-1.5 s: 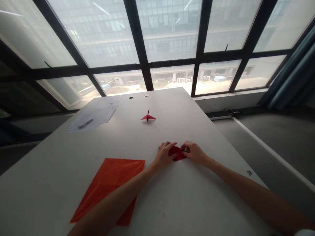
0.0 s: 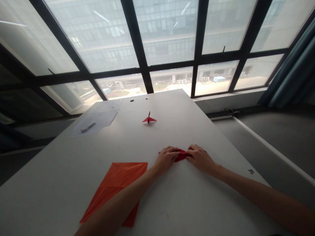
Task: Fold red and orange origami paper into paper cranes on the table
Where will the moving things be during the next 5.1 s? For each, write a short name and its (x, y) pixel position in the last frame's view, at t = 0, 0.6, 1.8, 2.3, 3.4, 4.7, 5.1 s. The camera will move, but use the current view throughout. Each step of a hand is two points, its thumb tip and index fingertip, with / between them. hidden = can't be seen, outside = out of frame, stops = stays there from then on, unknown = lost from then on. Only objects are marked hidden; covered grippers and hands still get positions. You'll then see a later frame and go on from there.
red origami paper, partly folded: (180, 155) (180, 154) (179, 154) (178, 151) (177, 147) (182, 150) (182, 150)
left hand: (179, 155)/(184, 153) (180, 157)/(183, 151) (179, 156)/(182, 155) (183, 168)/(185, 152) (176, 149)/(178, 143) (183, 162)/(184, 149) (181, 164)/(182, 149)
right hand: (187, 156)/(185, 155) (186, 154)/(184, 153) (187, 153)/(186, 155) (185, 149)/(186, 150) (183, 147)/(182, 149) (187, 158)/(182, 147) (192, 147)/(189, 142)

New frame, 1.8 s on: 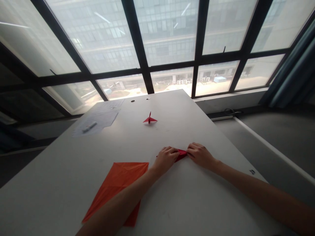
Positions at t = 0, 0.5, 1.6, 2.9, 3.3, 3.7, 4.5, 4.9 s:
red origami paper, partly folded: (180, 154) (179, 151) (178, 148) (183, 150) (183, 150) (181, 151) stops
left hand: (180, 157)/(183, 155) (184, 168)/(186, 153) (177, 149)/(179, 143) (184, 163)/(185, 149) (182, 164)/(183, 149) (179, 154)/(182, 152) (177, 152)/(180, 146) (178, 153)/(181, 152)
right hand: (188, 153)/(187, 156) (186, 150)/(187, 151) (184, 147)/(183, 149) (188, 158)/(183, 147) (193, 147)/(190, 143) (185, 148)/(184, 149) (185, 150)/(183, 150) (187, 155)/(182, 155)

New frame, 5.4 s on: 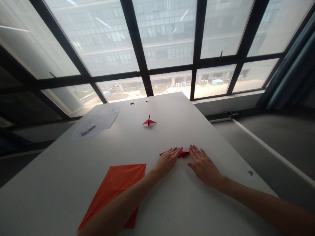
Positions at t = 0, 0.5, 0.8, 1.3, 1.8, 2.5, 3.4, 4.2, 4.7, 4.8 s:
red origami paper, partly folded: (181, 154) (182, 153) (183, 154) (182, 153) (175, 154) (173, 154) (178, 146) (178, 144) stops
left hand: (176, 157)/(183, 149) (183, 163)/(185, 152) (182, 163)/(185, 151) (182, 166)/(182, 150) (176, 159)/(173, 148) (176, 153)/(176, 148) (172, 144)/(172, 139) (177, 149)/(174, 143) (175, 148)/(172, 145) (175, 149)/(173, 147)
right hand: (188, 163)/(187, 150) (187, 167)/(187, 152) (186, 162)/(187, 148) (187, 162)/(191, 148) (182, 166)/(182, 151) (181, 153)/(179, 153) (181, 145)/(178, 145) stops

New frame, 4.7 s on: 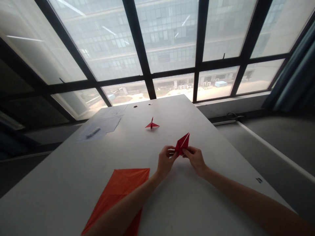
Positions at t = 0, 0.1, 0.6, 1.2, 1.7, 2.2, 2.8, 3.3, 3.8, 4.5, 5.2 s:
left hand: (178, 152)/(176, 148) (178, 152)/(176, 150) (181, 156)/(181, 154) (180, 155)/(181, 155) (180, 153)/(179, 154) (181, 155)/(180, 154) (179, 152)/(179, 153) (179, 152)/(180, 152) (179, 153)/(177, 149) (180, 153)/(180, 155) (177, 151)/(179, 153)
right hand: (182, 148)/(181, 149) (182, 148)/(181, 149) (182, 149)/(182, 151) (183, 149)/(184, 153) (181, 151)/(181, 151) (180, 155)/(181, 156) (181, 152)/(180, 152) (181, 152)/(181, 153) (182, 151)/(181, 152) stops

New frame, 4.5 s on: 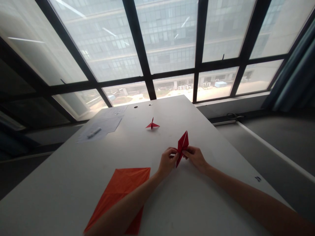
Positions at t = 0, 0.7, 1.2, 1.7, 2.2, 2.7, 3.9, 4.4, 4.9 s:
red origami paper, partly folded: (182, 147) (179, 146) (182, 150) (180, 154) (181, 150) (181, 150) (181, 151) (180, 148) (178, 147)
left hand: (180, 152)/(180, 155) (177, 151)/(179, 152) (181, 153)/(181, 154) (178, 151)/(178, 149) (177, 150)/(176, 145) (178, 151)/(176, 149) (182, 155)/(181, 152) (181, 153)/(182, 149) (178, 152)/(176, 144)

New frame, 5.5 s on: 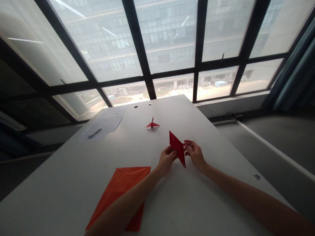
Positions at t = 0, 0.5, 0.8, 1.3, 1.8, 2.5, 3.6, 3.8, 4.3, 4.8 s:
red origami paper, partly folded: (177, 147) (177, 148) (177, 148) (184, 145) (184, 146) (182, 149) (182, 148) (182, 148) (181, 148) (180, 150)
right hand: (186, 145)/(184, 142) (180, 151)/(182, 153) (181, 149)/(181, 153) (185, 145)/(185, 147) (184, 147)/(184, 148) (183, 148)/(181, 148) (181, 152)/(180, 148) stops

